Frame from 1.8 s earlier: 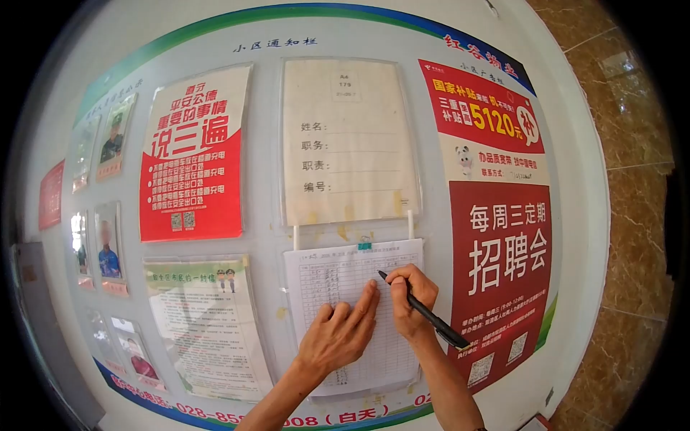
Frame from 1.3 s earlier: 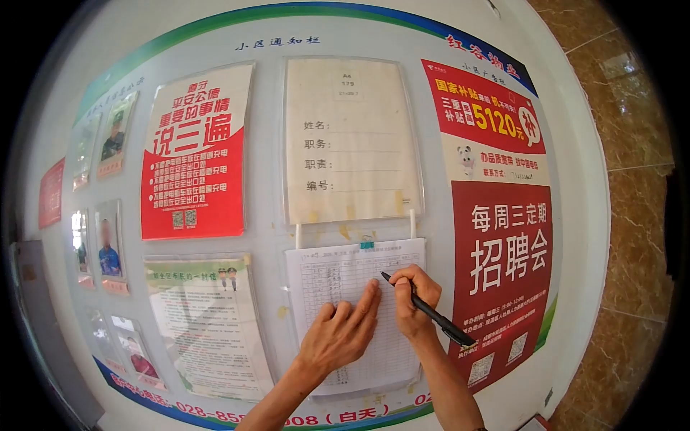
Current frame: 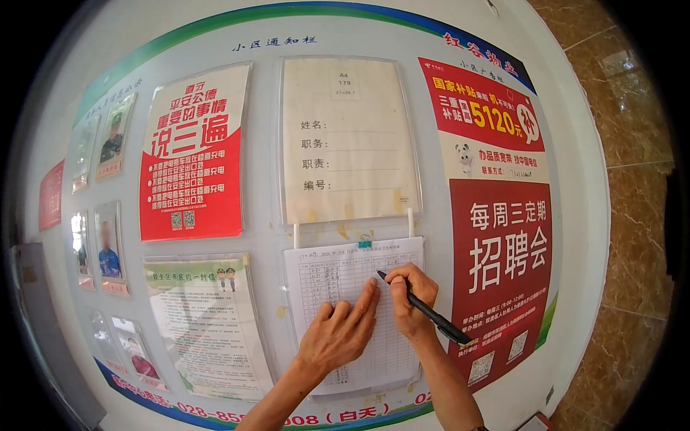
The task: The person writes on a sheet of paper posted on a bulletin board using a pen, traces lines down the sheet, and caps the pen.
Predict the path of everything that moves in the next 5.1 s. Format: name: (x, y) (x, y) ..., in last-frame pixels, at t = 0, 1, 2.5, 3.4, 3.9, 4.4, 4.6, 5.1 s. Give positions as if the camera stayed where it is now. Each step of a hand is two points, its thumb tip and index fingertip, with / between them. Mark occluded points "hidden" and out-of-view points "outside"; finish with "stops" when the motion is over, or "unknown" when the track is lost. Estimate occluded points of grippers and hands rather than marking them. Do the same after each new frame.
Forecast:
black pen: (426, 308) (436, 305) stops
right hand: (396, 276)/(392, 281) (410, 274)/(402, 280) stops

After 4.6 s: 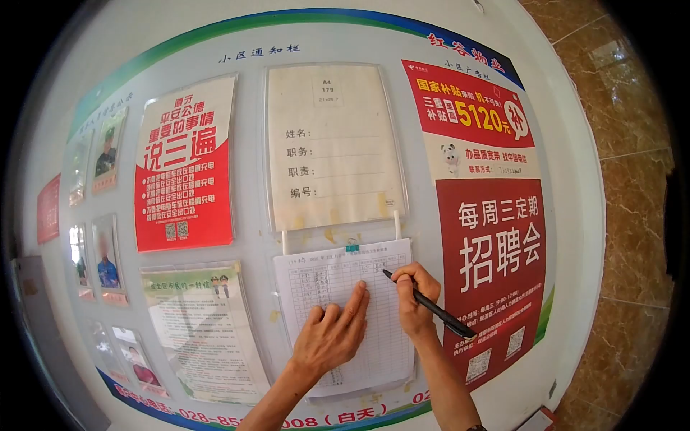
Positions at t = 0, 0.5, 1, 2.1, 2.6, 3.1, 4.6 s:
black pen: (429, 305) (427, 307) (427, 307) (431, 304) (430, 305) (431, 304) (410, 315)
right hand: (403, 275)/(396, 279) (398, 276)/(395, 280) (402, 275)/(397, 280) (406, 274)/(399, 279) (403, 275)/(398, 279) (404, 275)/(399, 279) (382, 284)/(379, 286)

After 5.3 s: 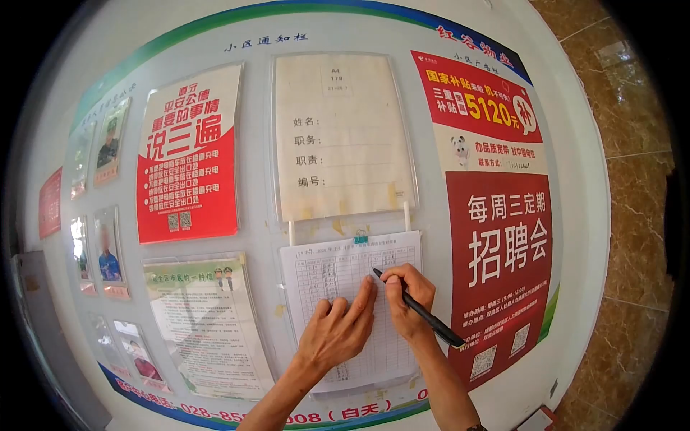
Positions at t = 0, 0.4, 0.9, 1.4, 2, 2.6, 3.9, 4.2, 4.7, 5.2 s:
right hand: (391, 276)/(387, 279) (391, 276)/(388, 280) (395, 278)/(391, 281) (394, 277)/(390, 280) (398, 277)/(393, 281) (397, 276)/(393, 280) (404, 274)/(399, 277) stops

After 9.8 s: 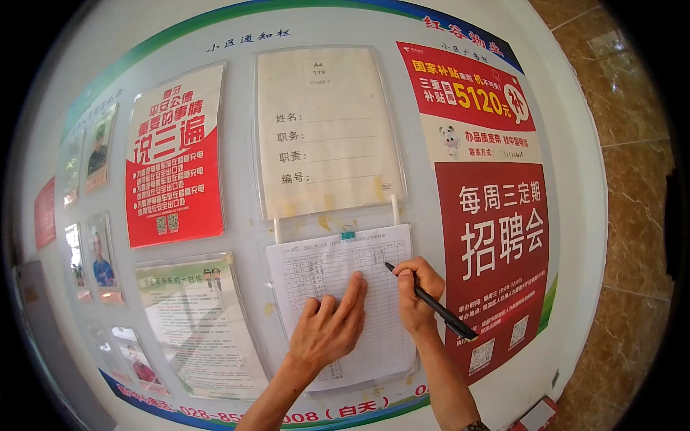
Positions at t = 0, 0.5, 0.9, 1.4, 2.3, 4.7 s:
black pen: (431, 302) (431, 301) (432, 302) (413, 318) (413, 309) (436, 312)
right hand: (403, 270)/(399, 272) (405, 272)/(399, 275) (405, 272)/(400, 275) (386, 282)/(383, 285) (388, 274)/(382, 277) (405, 280)/(399, 285)

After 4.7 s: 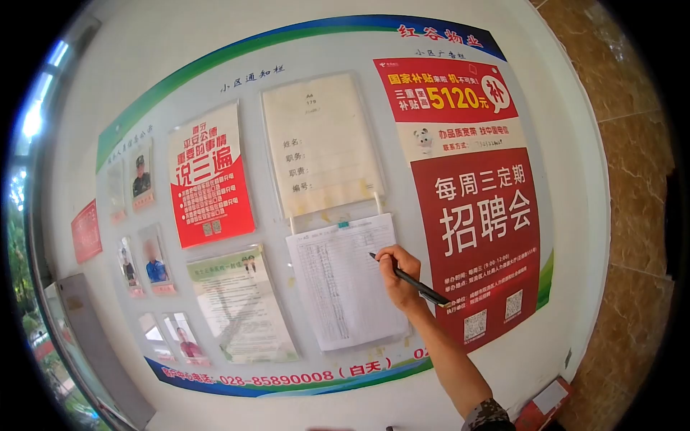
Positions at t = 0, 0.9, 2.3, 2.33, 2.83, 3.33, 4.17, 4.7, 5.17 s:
black pen: (410, 279) (393, 278) (393, 277) (393, 277) (393, 277) (392, 277) (394, 278) stops
left hand: outside (360, 292)/(355, 269) stops
right hand: (384, 255)/(380, 259) (370, 255)/(367, 257) (369, 253)/(368, 256) (369, 253)/(368, 256) (370, 252)/(370, 256) (371, 254)/(369, 256) stops

